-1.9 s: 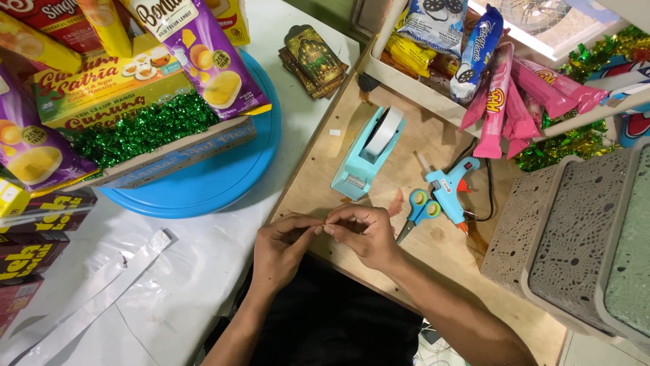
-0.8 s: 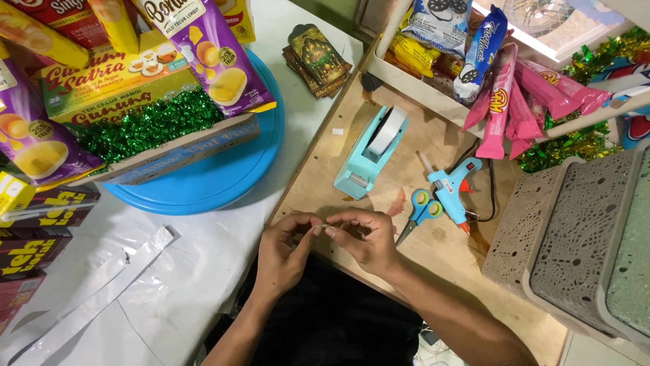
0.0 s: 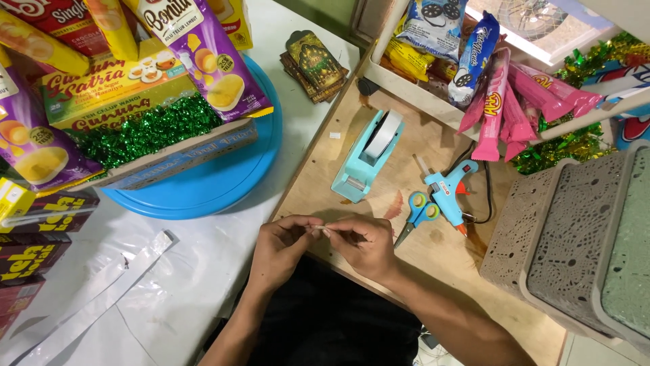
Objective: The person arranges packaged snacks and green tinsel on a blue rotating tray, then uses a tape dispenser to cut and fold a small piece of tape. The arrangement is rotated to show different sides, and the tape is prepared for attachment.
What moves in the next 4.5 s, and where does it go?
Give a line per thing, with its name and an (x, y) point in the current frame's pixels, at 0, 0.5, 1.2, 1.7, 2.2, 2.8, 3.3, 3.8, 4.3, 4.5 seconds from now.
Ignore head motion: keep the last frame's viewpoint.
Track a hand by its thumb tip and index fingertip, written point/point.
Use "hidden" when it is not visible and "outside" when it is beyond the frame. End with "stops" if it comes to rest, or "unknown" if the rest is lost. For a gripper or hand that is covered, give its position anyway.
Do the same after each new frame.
left hand: (322, 232)/(324, 224) (318, 229)/(322, 222) (317, 229)/(321, 224) (322, 230)/(315, 212) (319, 227)/(310, 218) (315, 229)/(307, 223) (317, 225)/(305, 219) (322, 227)/(305, 216) (326, 232)/(309, 222) (325, 229)/(307, 221)

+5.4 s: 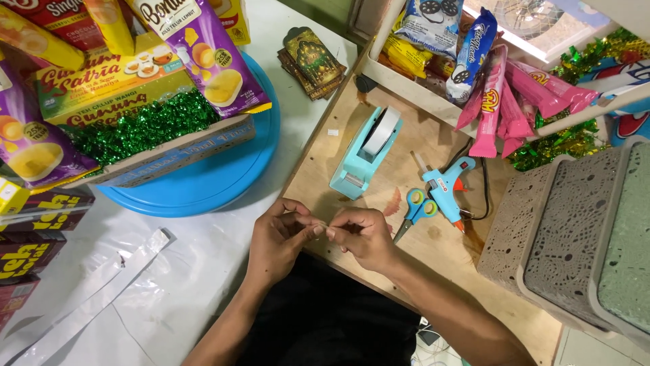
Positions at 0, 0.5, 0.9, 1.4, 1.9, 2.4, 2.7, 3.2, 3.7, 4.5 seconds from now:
left hand: (323, 227)/(309, 213) (319, 224)/(304, 211) (324, 225)/(310, 208) (323, 222)/(310, 210) (324, 221)/(320, 211) (324, 228)/(323, 226) (321, 226)/(322, 223) (325, 227)/(326, 223) (324, 235)/(320, 216) (317, 221)/(319, 217)
right hand: (326, 230)/(330, 235) (334, 218)/(329, 236) (328, 228)/(330, 229) (335, 216)/(332, 232) (332, 221)/(330, 229) (324, 228)/(327, 237) (329, 228)/(331, 234) (329, 228)/(330, 237) (337, 216)/(335, 221) (329, 222)/(328, 228)

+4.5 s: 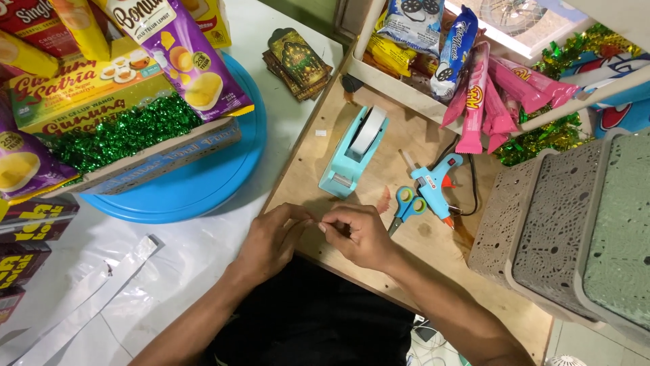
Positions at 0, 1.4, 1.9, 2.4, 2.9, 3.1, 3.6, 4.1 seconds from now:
left hand: (308, 223)/(309, 218) (307, 224)/(306, 229) (314, 227)/(310, 227) (310, 230)/(309, 234) (310, 232)/(307, 231) (311, 233)/(311, 238) (310, 235)/(310, 232) (314, 233)/(318, 233)
right hand: (320, 224)/(319, 229) (326, 217)/(325, 234) (324, 225)/(318, 230) (322, 226)/(328, 237) (323, 227)/(315, 230) (327, 216)/(323, 234) (332, 224)/(317, 231) (322, 231)/(325, 242)

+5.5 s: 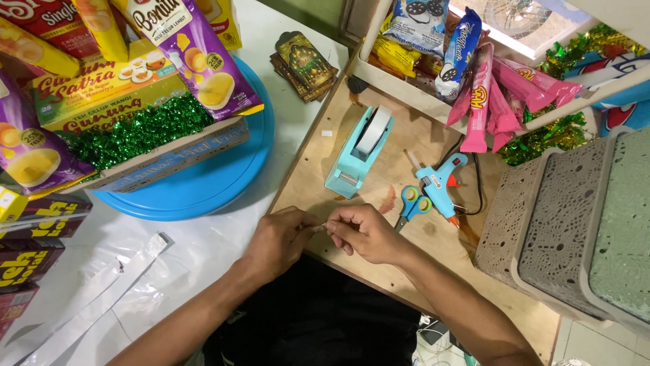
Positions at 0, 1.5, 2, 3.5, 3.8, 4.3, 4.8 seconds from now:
right hand: (330, 226)/(329, 237) (330, 225)/(327, 230) (331, 218)/(326, 223) (341, 213)/(332, 222) (336, 205)/(333, 238) (334, 220)/(329, 224) (332, 220)/(332, 221)

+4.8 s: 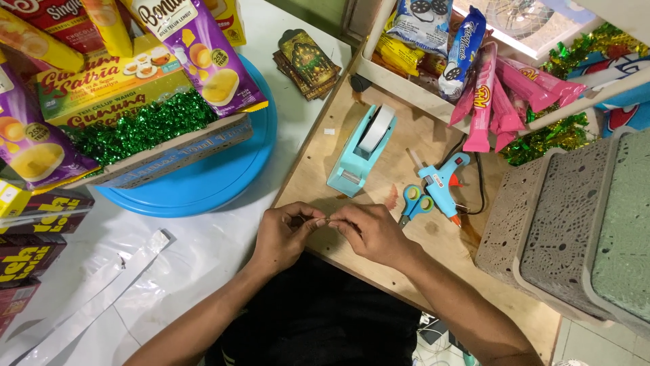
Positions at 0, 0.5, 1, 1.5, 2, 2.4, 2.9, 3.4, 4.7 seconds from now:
left hand: (324, 220)/(325, 217) (325, 220)/(327, 219) (327, 212)/(325, 209) (328, 214)/(331, 213) (330, 213)/(327, 210) (330, 207)/(331, 210) (327, 209)/(319, 215) (323, 220)/(318, 201) (325, 220)/(320, 231)
right hand: (334, 219)/(334, 220) (334, 225)/(332, 227) (338, 213)/(332, 213) (334, 219)/(336, 226) (343, 211)/(342, 219) (347, 207)/(344, 217) (339, 213)/(341, 212) (336, 219)/(336, 219) (338, 221)/(334, 223)

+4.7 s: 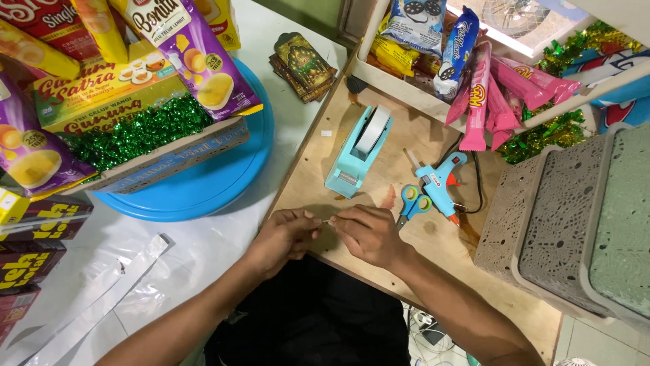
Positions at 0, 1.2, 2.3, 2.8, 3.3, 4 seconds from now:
left hand: (322, 221)/(317, 233) (320, 231)/(309, 238) (317, 226)/(316, 225) (313, 221)/(315, 215) stops
right hand: (335, 222)/(331, 224) (337, 219)/(328, 221) (326, 226)/(328, 227) (327, 217)/(325, 219) (329, 213)/(324, 214) (327, 211)/(324, 213)

